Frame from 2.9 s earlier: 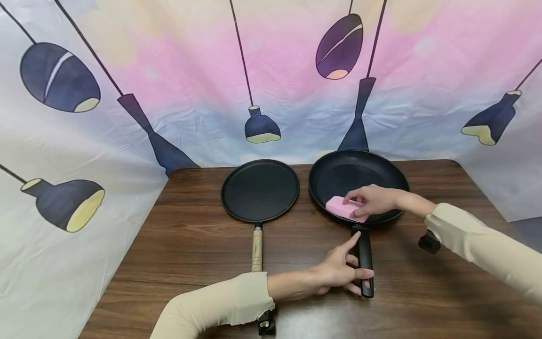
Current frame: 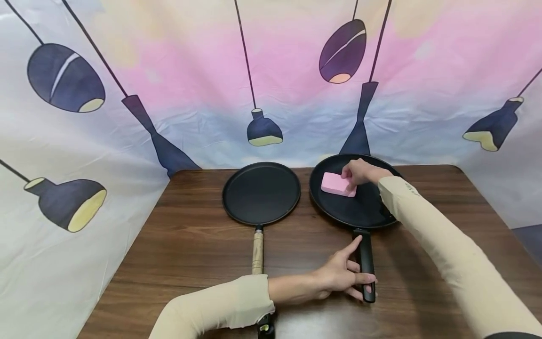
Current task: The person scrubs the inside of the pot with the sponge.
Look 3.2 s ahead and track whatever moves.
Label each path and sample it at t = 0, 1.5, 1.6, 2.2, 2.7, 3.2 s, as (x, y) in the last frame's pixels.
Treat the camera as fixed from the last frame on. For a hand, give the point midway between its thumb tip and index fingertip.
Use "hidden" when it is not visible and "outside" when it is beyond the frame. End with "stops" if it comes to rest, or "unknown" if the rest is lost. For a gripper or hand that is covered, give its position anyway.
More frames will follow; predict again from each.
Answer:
pink sponge: (338, 185) (340, 189) (340, 177) (350, 210) (346, 176) (357, 211)
right hand: (338, 186) (342, 189) (341, 179) (351, 211) (346, 179) (357, 213)

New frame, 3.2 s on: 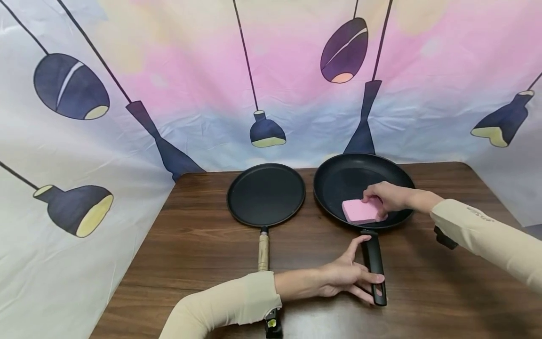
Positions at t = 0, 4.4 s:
pink sponge: (362, 211) (381, 200)
left hand: (372, 258) (388, 270)
right hand: (362, 213) (380, 202)

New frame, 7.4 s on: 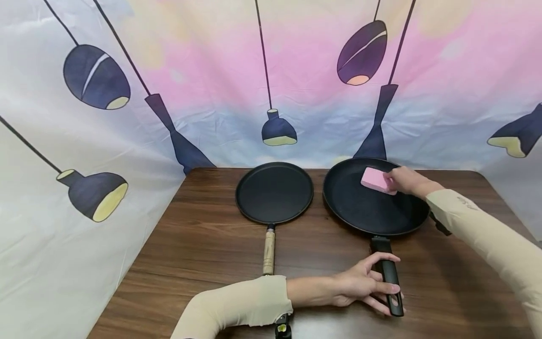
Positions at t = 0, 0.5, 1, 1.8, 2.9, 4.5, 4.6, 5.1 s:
pink sponge: (379, 181) (386, 212) (395, 190) (354, 192) (346, 196) (412, 223) (402, 225) (376, 226)
right hand: (383, 189) (386, 212) (402, 196) (358, 196) (348, 200) (406, 223) (400, 225) (373, 226)

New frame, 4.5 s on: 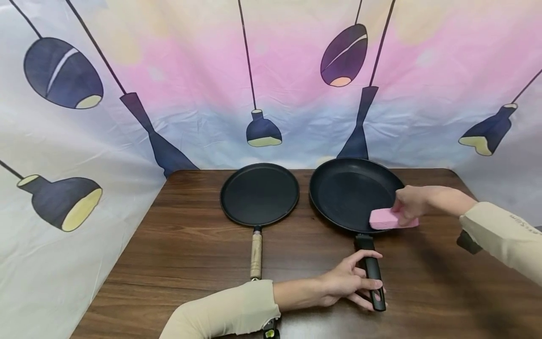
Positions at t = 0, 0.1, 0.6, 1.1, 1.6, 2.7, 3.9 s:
pink sponge: (393, 219) (384, 223) (360, 224) (329, 204) (328, 189) (373, 172) hidden
right hand: (388, 220) (382, 222) (357, 224) (326, 205) (329, 189) (376, 175) unknown

